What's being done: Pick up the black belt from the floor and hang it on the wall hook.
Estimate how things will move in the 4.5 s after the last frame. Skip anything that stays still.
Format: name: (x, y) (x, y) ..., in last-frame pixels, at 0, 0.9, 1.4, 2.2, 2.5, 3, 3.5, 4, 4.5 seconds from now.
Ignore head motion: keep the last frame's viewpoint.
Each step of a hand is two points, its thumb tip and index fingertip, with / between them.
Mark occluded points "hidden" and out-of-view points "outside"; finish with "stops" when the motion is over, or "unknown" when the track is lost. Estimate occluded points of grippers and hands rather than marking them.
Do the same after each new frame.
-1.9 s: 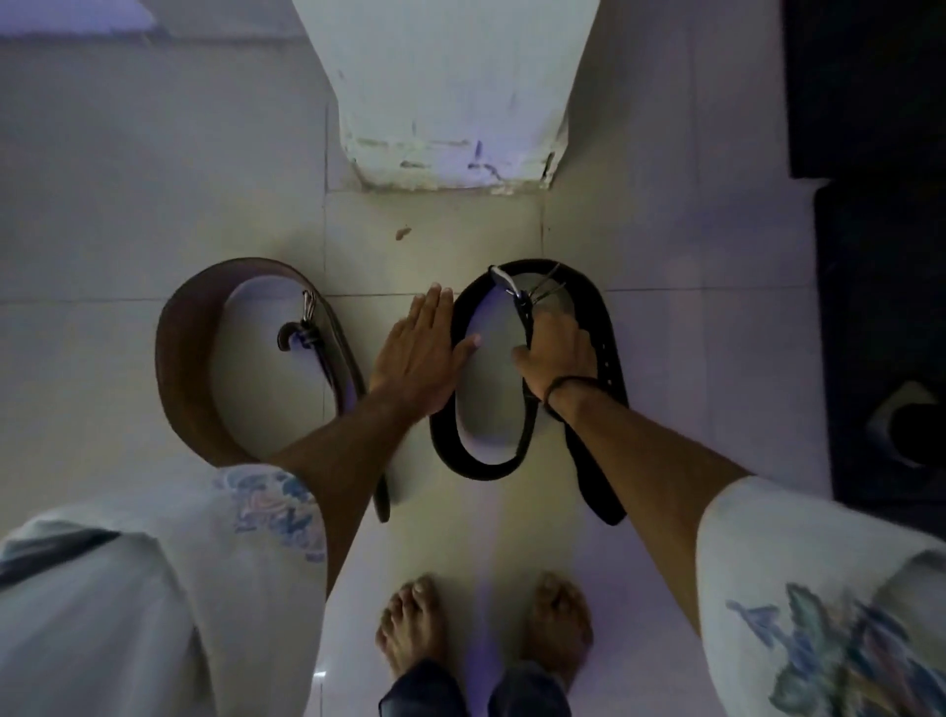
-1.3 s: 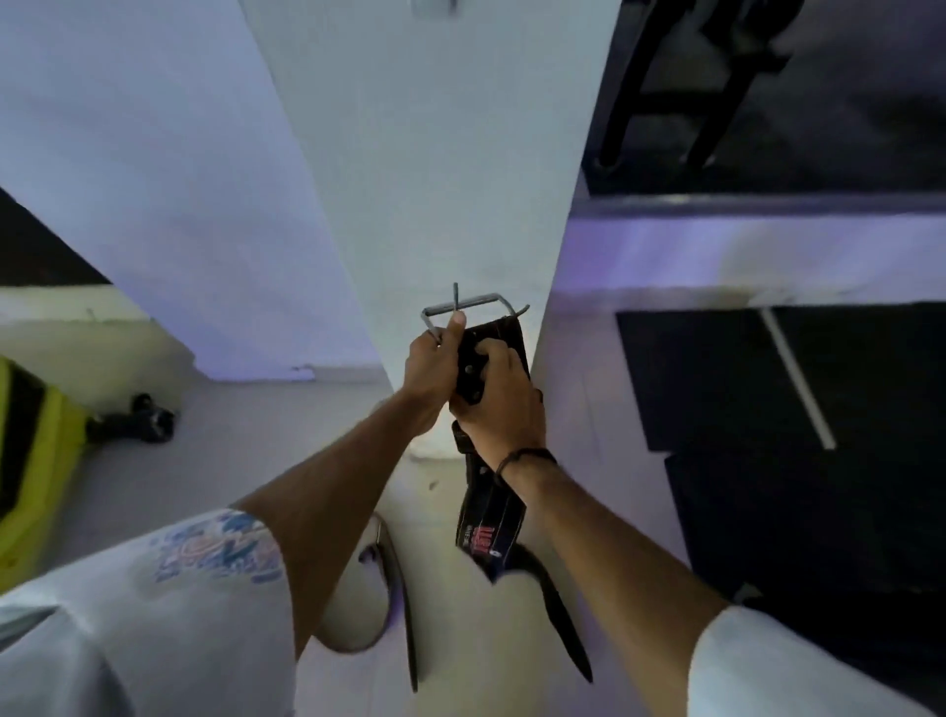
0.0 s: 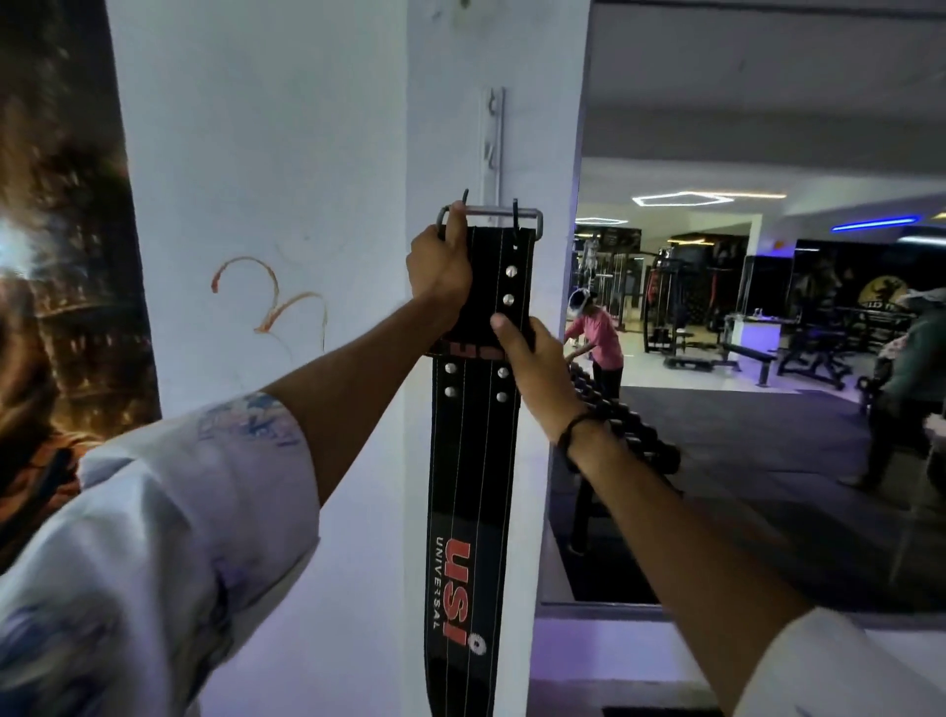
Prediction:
black USI weightlifting belt: (470, 510) (452, 477) (463, 479) (508, 444) (507, 412) (511, 440) (519, 472) (495, 474) (486, 448)
left hand: (454, 201)/(466, 249) (462, 165)/(468, 214) (448, 182)/(455, 229) (487, 374)/(492, 393) (479, 234)/(482, 238) (462, 230)/(472, 216) (492, 254)/(495, 201) (475, 305)/(480, 263) (466, 295)/(465, 253)
right hand: (491, 321)/(493, 322) (472, 496)/(493, 514) (487, 277)/(485, 288) (534, 177)/(531, 199) (552, 159)/(546, 183) (549, 178)/(542, 193) (542, 257)/(546, 235) (520, 280)/(519, 273) (501, 263)/(503, 265)

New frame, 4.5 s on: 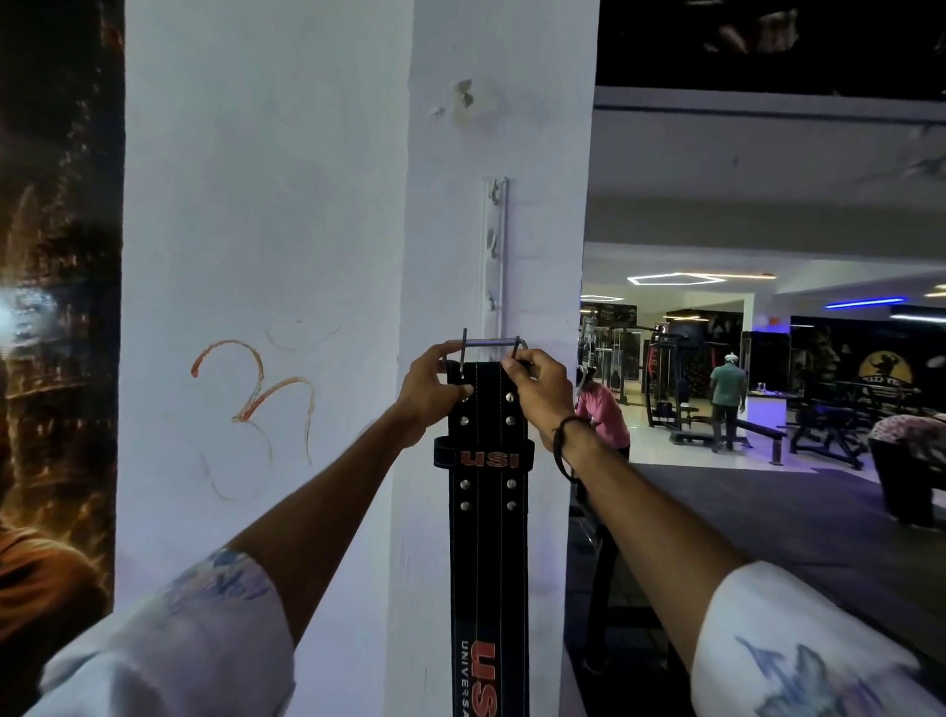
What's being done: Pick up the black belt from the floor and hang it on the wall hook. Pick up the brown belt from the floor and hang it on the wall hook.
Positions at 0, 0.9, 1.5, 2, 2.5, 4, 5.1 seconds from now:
black USI weightlifting belt: (489, 577) (470, 594) (479, 666) (446, 495) stops
left hand: (467, 394)/(465, 345) (457, 414)/(461, 369) (456, 523)/(453, 473) outside outside (396, 582)/(399, 545) (467, 401)/(469, 373)
right hand: (507, 357)/(509, 359) (504, 390)/(507, 379) (502, 545)/(498, 551) outside outside (437, 593)/(440, 588) (481, 440)/(495, 463)

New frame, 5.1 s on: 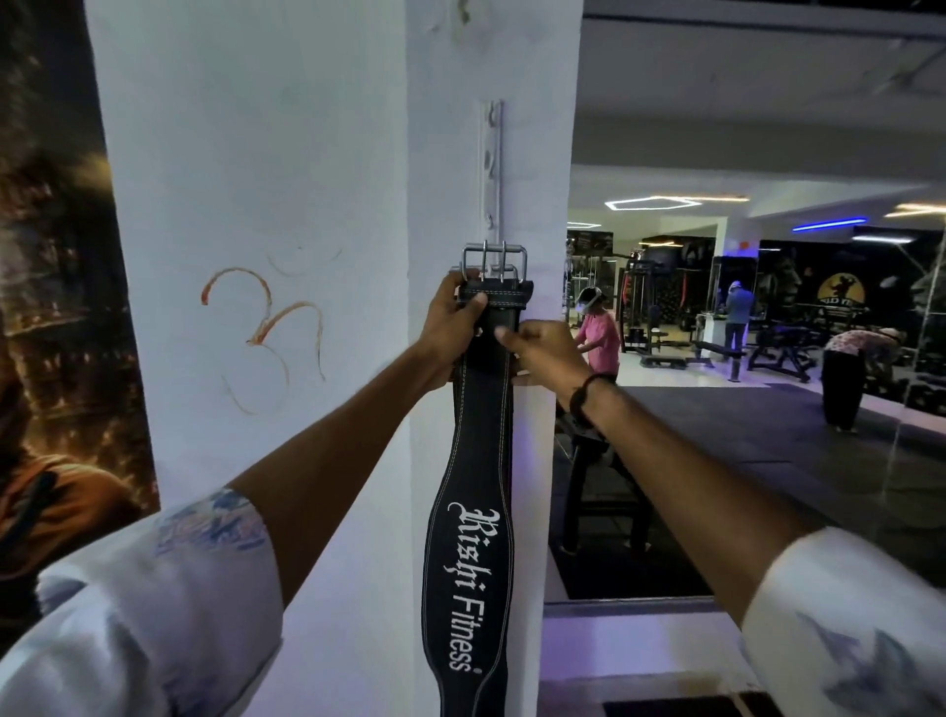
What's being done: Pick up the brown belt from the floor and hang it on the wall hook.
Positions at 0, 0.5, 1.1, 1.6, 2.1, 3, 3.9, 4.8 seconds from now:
brown-lined Rishi Fitness belt: (471, 525) (479, 545) (525, 526) (532, 521) (525, 483) (503, 403) (504, 376) (512, 383)
left hand: (481, 300)/(481, 278) (473, 304)/(470, 280) (484, 485)/(483, 506) (499, 432)/(497, 427) (479, 295)/(457, 238) (475, 275)/(481, 248) (484, 257)/(483, 238) (480, 234)/(476, 244)
right hand: (494, 330)/(506, 346) (501, 321)/(506, 327) (520, 279)/(517, 284) (522, 294)/(520, 299) (509, 298)/(515, 295) (511, 281)/(498, 241) (498, 218)/(501, 247) (502, 230)/(500, 239)

